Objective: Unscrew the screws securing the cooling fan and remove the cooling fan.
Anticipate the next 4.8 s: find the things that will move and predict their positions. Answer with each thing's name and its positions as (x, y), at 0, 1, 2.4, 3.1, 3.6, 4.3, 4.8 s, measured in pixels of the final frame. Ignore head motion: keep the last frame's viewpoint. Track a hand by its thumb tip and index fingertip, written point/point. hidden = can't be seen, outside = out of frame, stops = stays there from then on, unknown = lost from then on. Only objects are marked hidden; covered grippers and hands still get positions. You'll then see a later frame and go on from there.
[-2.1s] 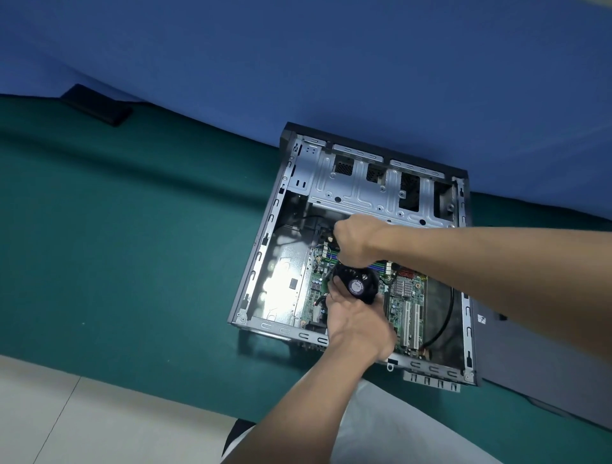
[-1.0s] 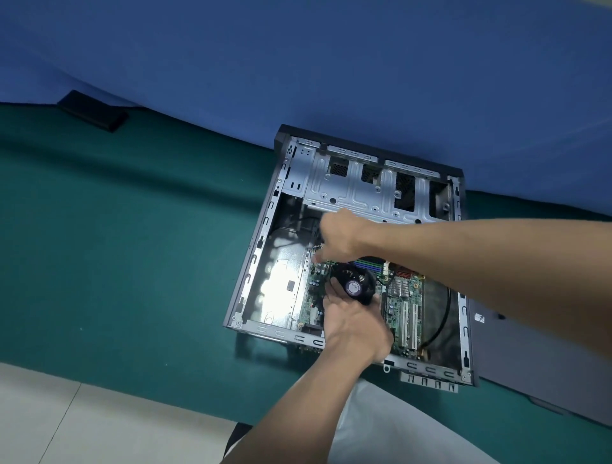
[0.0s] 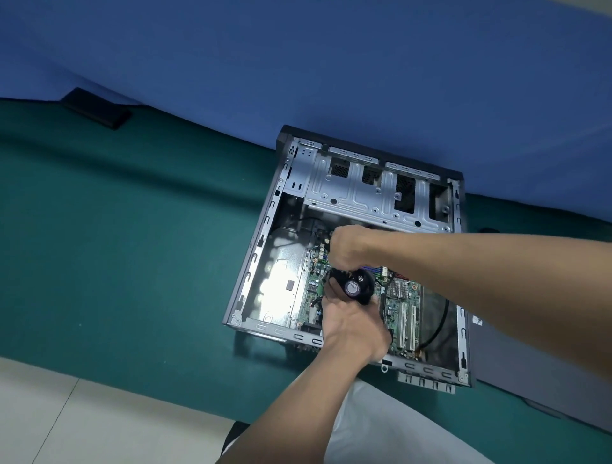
yellow-handled screwdriver: hidden hidden hidden hidden (350, 244) (367, 276) (360, 278)
left hand: (374, 323)/(367, 301) (377, 323)/(369, 295) (377, 320)/(361, 306) (376, 321)/(365, 301) (372, 306)/(365, 292) (300, 292)/(308, 289) (312, 317)/(321, 264)
right hand: (338, 253)/(347, 261) (327, 261)/(352, 257) (336, 246)/(345, 251) (332, 250)/(345, 251) (352, 240)/(364, 250) (353, 269)/(362, 280) (347, 272)/(354, 279)

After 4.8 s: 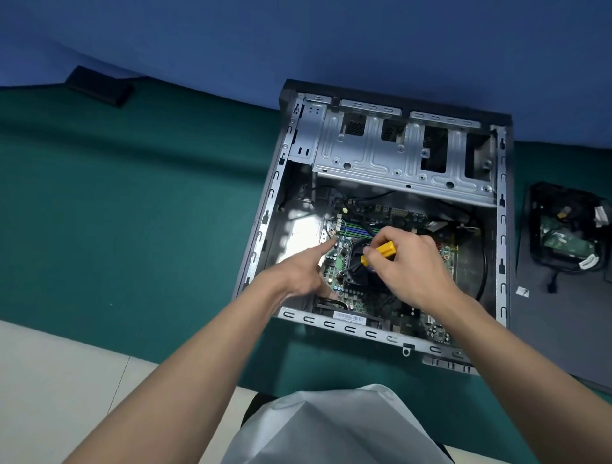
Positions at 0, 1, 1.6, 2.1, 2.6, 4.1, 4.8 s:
yellow-handled screwdriver: (378, 254) (354, 267) (357, 250) (349, 250) hidden (341, 262) (341, 262)
left hand: (328, 294)/(337, 237) (357, 282)/(361, 224) (355, 279)/(354, 245) (359, 283)/(350, 243) (362, 282)/(354, 245) (359, 278)/(352, 247) (358, 275)/(354, 245)
right hand: (362, 247)/(370, 255) (348, 250)/(374, 272) (333, 246)/(326, 256) (329, 205)/(345, 239) (338, 260)/(354, 263) (332, 261)/(349, 261) (329, 263)/(350, 268)

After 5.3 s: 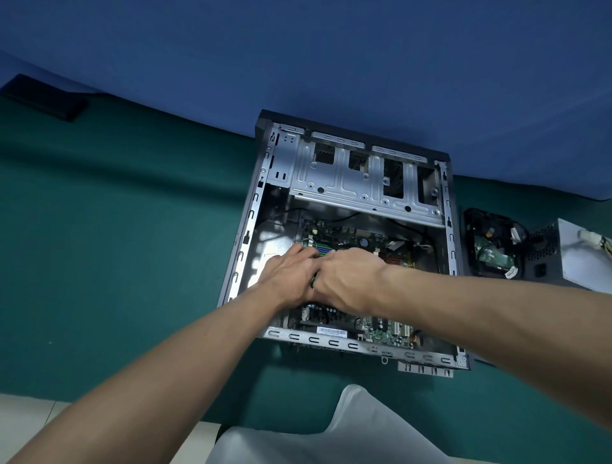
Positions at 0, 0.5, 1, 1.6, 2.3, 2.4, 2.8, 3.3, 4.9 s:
left hand: (330, 288)/(326, 267) (337, 302)/(330, 261) (337, 302)/(329, 264) (333, 299)/(329, 268) (335, 302)/(329, 263) (333, 301)/(331, 257) (316, 275)/(323, 265) (332, 299)/(328, 266) (329, 298)/(319, 259)
right hand: (314, 284)/(320, 280) (327, 266)/(334, 273) (320, 259)/(326, 261) (309, 272)/(326, 277) (312, 263)/(331, 275) (327, 268)/(329, 284) (296, 275)/(309, 278) (317, 283)/(329, 280) (304, 217)/(302, 255)

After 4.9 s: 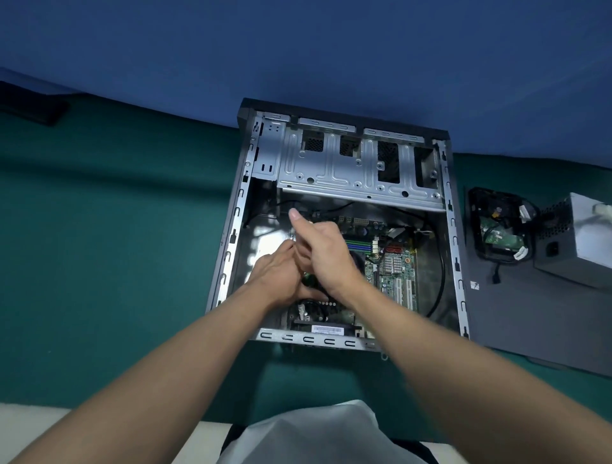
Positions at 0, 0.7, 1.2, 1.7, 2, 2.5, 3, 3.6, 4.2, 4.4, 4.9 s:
yellow-handled screwdriver: hidden (322, 264) (324, 264) (326, 263) (327, 263) (318, 267) (310, 271) (319, 265) hidden hidden hidden
right hand: (291, 212)/(293, 251) (303, 200)/(316, 234) (293, 199)/(308, 233) (296, 196)/(305, 235) (341, 198)/(324, 237) (306, 193)/(310, 242) (295, 209)/(318, 257) (304, 196)/(315, 248) (296, 218)/(312, 244) (319, 262)/(330, 274) (302, 277)/(316, 278)

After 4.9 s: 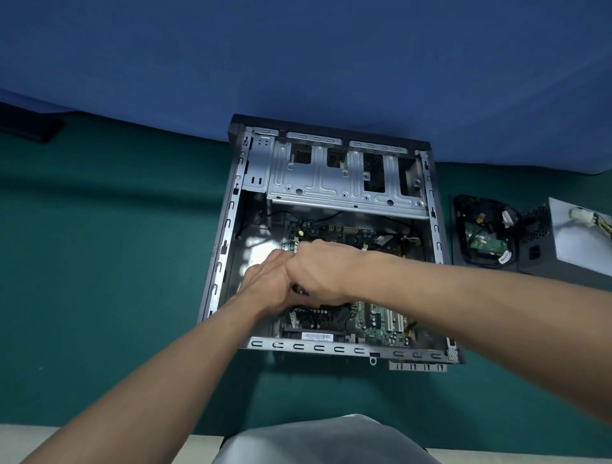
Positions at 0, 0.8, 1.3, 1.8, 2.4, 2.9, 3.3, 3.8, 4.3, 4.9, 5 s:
black CPU cooling fan with heatsink: (330, 306) (330, 306) (330, 306) (330, 306) (330, 306) (330, 306) (330, 306) (330, 306) (330, 306) (334, 278) (340, 272)
yellow-handled screwdriver: hidden hidden hidden (329, 277) (332, 284) (285, 253) (292, 256) (288, 259) (281, 274) (331, 278) (338, 271)
left hand: (317, 293)/(306, 270) (315, 294)/(309, 260) (312, 308)/(295, 239) (303, 305)/(288, 288) (301, 308)/(291, 286) (302, 303)/(289, 281) (301, 301)/(289, 280) (301, 302)/(289, 281) (300, 302)/(287, 293) (302, 289)/(290, 293) (307, 286)/(298, 298)
right hand: (292, 285)/(306, 285) (295, 286)/(318, 295) (360, 266)/(350, 254) (318, 304)/(322, 245) (320, 309)/(331, 256) (283, 254)/(288, 251) (296, 258)/(305, 258) (300, 257)/(300, 260) (294, 269)/(293, 268) (318, 304)/(331, 244) (323, 294)/(340, 242)

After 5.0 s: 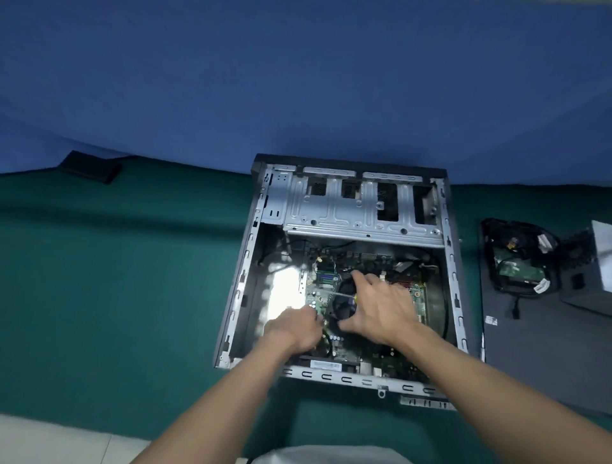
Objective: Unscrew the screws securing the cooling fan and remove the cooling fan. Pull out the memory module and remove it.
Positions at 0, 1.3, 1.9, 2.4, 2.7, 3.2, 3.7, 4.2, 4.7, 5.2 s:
black CPU cooling fan with heatsink: (350, 301) (537, 326) stops
yellow-handled screwdriver: (353, 298) (542, 302) (459, 325) hidden hidden hidden hidden hidden hidden hidden
black motherboard cable: (446, 316) (446, 316) (446, 316) (446, 316) (446, 316) (446, 316) (440, 307) (437, 304) (440, 303) (416, 295)
left hand: (322, 313)/(315, 323) (419, 313)/(400, 339) (409, 309)/(395, 343) (418, 335)/(405, 340) (425, 359)/(422, 343) (424, 337)/(429, 346) (421, 345)/(426, 345) (425, 342)/(439, 346) (430, 349)/(448, 358) (377, 301)/(385, 296)
right hand: (337, 321)/(355, 270) (519, 308)/(573, 304) (466, 333)/(464, 328) (461, 256)/(449, 272) (454, 258)/(450, 270) (456, 273)/(456, 288) stops

